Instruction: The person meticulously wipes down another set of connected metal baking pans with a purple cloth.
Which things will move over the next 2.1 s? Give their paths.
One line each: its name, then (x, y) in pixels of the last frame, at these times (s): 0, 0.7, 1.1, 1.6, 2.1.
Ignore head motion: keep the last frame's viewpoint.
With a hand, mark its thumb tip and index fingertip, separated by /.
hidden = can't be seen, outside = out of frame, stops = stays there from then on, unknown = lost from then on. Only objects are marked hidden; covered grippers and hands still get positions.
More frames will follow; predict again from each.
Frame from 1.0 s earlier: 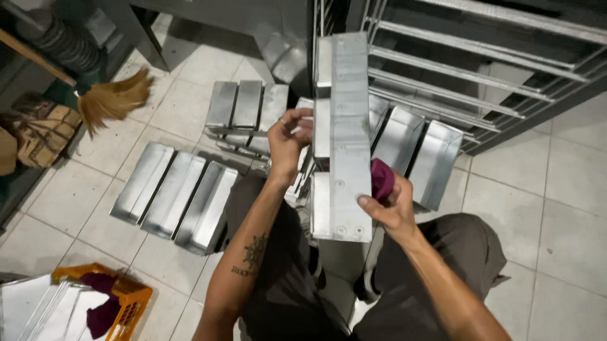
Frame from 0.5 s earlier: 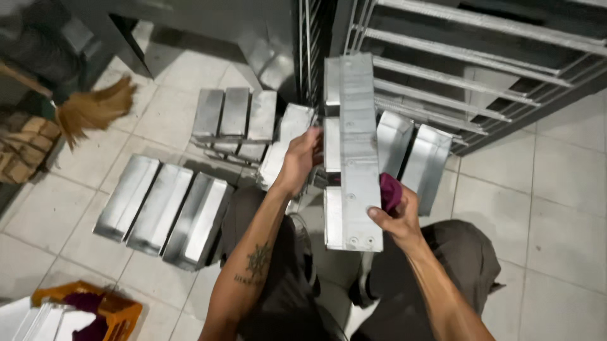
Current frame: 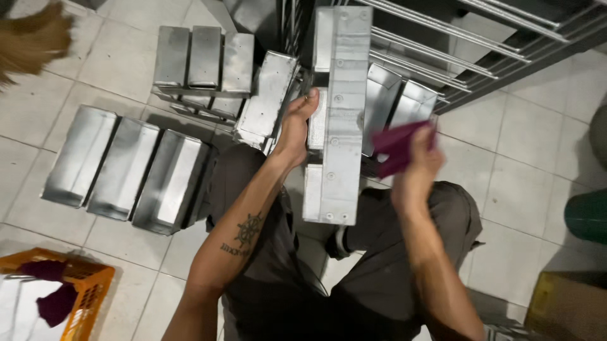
connected metal baking pans: (338, 116) (344, 128) (341, 119) (336, 119) (339, 112)
purple cloth: (400, 149) (331, 119) (321, 105) (320, 130) (326, 89)
left hand: (321, 90)/(318, 95) (299, 93)/(339, 100) (284, 92)/(324, 94) (284, 90)/(334, 84) (296, 88)/(311, 81)
right hand: (426, 123)/(413, 134) (330, 152)/(326, 149) (317, 137)/(316, 134) (315, 136)/(312, 137) (355, 110)/(337, 106)

